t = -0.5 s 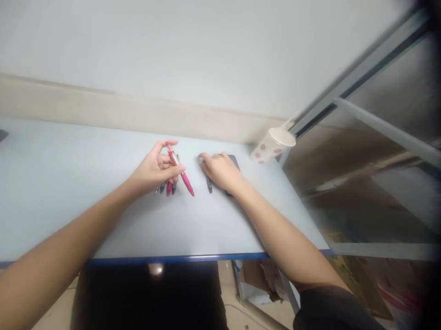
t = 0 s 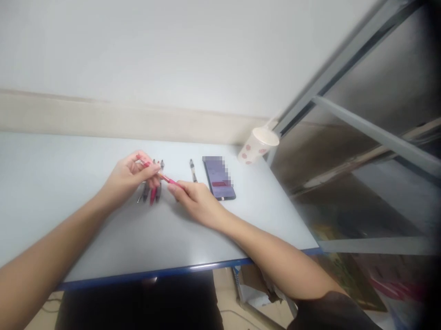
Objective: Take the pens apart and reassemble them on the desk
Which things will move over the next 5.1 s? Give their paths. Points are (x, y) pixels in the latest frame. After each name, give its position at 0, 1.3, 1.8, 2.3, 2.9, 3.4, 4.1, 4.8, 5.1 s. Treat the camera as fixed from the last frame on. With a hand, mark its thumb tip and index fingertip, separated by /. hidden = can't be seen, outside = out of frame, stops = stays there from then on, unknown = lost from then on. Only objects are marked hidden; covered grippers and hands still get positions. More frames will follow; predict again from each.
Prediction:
red and clear pen: (161, 176) (170, 170) (180, 164) (181, 163) (169, 169) (170, 174) (171, 191) (189, 183) (190, 185)
left hand: (162, 165)/(148, 170) (159, 167)/(157, 179) (166, 178)/(163, 181) (164, 175)/(162, 180) (162, 172)/(163, 176) (162, 173)/(163, 176) (166, 182)/(167, 185) (165, 178)/(161, 177) (167, 182)/(157, 180)
right hand: (165, 186)/(181, 203) (181, 174)/(189, 173) (201, 149)/(205, 147) (204, 146)/(209, 144) (185, 167)/(190, 170) (187, 163)/(192, 180) (172, 194)/(177, 195) (184, 181)/(183, 157) (182, 180)/(184, 158)

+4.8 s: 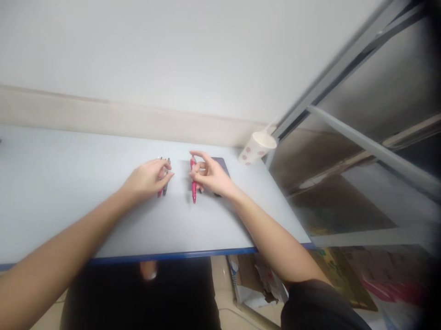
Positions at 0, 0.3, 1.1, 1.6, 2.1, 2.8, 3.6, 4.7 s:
red and clear pen: (194, 179) (195, 180) (204, 168) (211, 164) (204, 174) (202, 173) (202, 174) (196, 171)
black and clear pen: (165, 188) (165, 188) (170, 173) (172, 174) (171, 178) (170, 173) (168, 170) (163, 164)
left hand: (172, 174)/(168, 173) (173, 178)/(165, 175) (169, 178)/(164, 182) (169, 181)/(166, 183) (170, 185)/(165, 187) (169, 181)/(166, 182) (169, 173)/(166, 177) (167, 164)/(158, 144)
right hand: (190, 176)/(189, 155) (189, 175)/(190, 156) (200, 156)/(205, 145) (208, 152)/(215, 143) (199, 163)/(203, 151) (199, 159)/(204, 152) (199, 158)/(203, 151) (191, 155)/(195, 150)

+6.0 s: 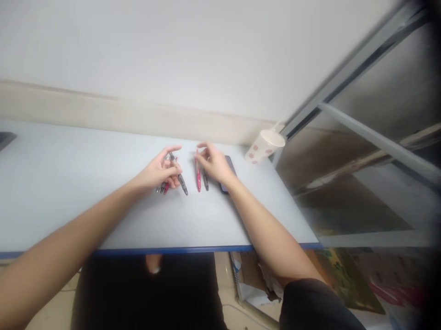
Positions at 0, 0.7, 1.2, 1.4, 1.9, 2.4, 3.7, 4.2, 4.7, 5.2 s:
black and clear pen: (178, 173) (169, 156) (178, 154) (182, 157) (183, 163) (182, 163) (186, 162) (193, 154) (192, 154) (189, 156)
left hand: (183, 171)/(181, 149) (177, 156)/(161, 139) (175, 156)/(172, 152) (174, 158)/(175, 153) (176, 163)/(171, 176) (175, 161)/(175, 173) (175, 161)/(168, 176) (179, 167)/(174, 169) (177, 166)/(174, 169) (176, 163)/(173, 169)
right hand: (195, 156)/(196, 151) (182, 163)/(193, 177) (190, 151)/(203, 170) (193, 149)/(207, 172) (190, 162)/(205, 173) (191, 161)/(193, 166) (194, 164)/(196, 159) (208, 144)/(209, 145) (208, 143)/(209, 145) (216, 137)/(216, 141)

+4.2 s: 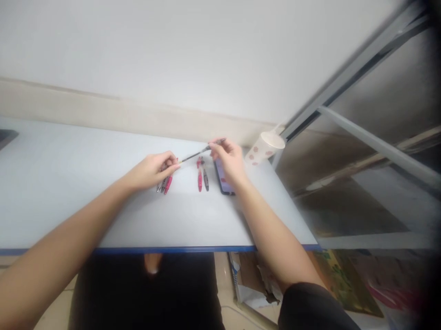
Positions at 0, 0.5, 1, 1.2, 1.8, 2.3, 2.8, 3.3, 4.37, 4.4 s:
black and clear pen: (195, 154) (194, 154) (191, 156) (191, 155) (191, 155) (192, 156) (192, 157) (192, 157) (181, 161) (182, 161)
right hand: (210, 145)/(210, 146) (210, 144)/(210, 146) (217, 138)/(217, 142) (215, 139)/(216, 143) (214, 140)/(216, 145) (212, 140)/(214, 145) (213, 141)/(215, 145) (208, 144)/(210, 148) (192, 163)/(195, 158) (192, 164)/(195, 155)

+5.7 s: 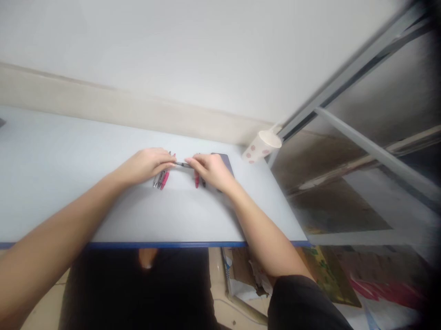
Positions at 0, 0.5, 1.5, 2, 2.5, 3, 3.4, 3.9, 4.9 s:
black and clear pen: (178, 164) (178, 165) (188, 172) (212, 171) (217, 170) (220, 169) (219, 169) (212, 169) (214, 169)
red and clear pen: (165, 177) (165, 177) (165, 177) (165, 177) (165, 177) (172, 169) (172, 169) (173, 169) (173, 161)
left hand: (174, 163)/(176, 167) (176, 167)/(175, 171) (182, 168)/(190, 168) (174, 164)/(170, 163) (175, 172)/(165, 166) (174, 171)/(166, 166) (175, 171)/(167, 167) (172, 170)/(166, 172) (172, 162)/(165, 166)
right hand: (185, 161)/(190, 168) (185, 161)/(195, 175) (184, 156)/(184, 146) (191, 149)/(194, 144) (192, 147)/(195, 144) (194, 144)/(198, 142) (193, 143)/(199, 143) (192, 146)/(197, 145) (191, 148)/(195, 144)

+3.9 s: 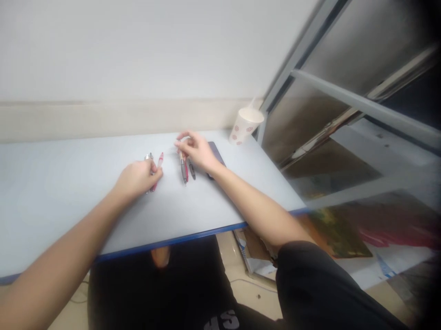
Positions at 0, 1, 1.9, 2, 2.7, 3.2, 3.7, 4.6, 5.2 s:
black and clear pen: (182, 161) (183, 161) (181, 166) (183, 172) stops
red and clear pen: (158, 170) (155, 162) (155, 157) (153, 155) (152, 157) (152, 152) (161, 156) stops
left hand: (160, 171)/(155, 174) (156, 163)/(151, 169) (158, 159)/(152, 164) (157, 157)/(151, 162) (158, 161)/(140, 133) (155, 149)/(144, 148) (152, 156)/(155, 162) (153, 156)/(157, 164) (154, 155)/(154, 166)
right hand: (173, 142)/(177, 140) (172, 145)/(176, 140) (171, 150)/(174, 147) (172, 153)/(176, 151) (177, 155)/(181, 154) (161, 152)/(180, 164) (166, 153)/(190, 165) (175, 158)/(177, 160) (171, 158)/(177, 159)

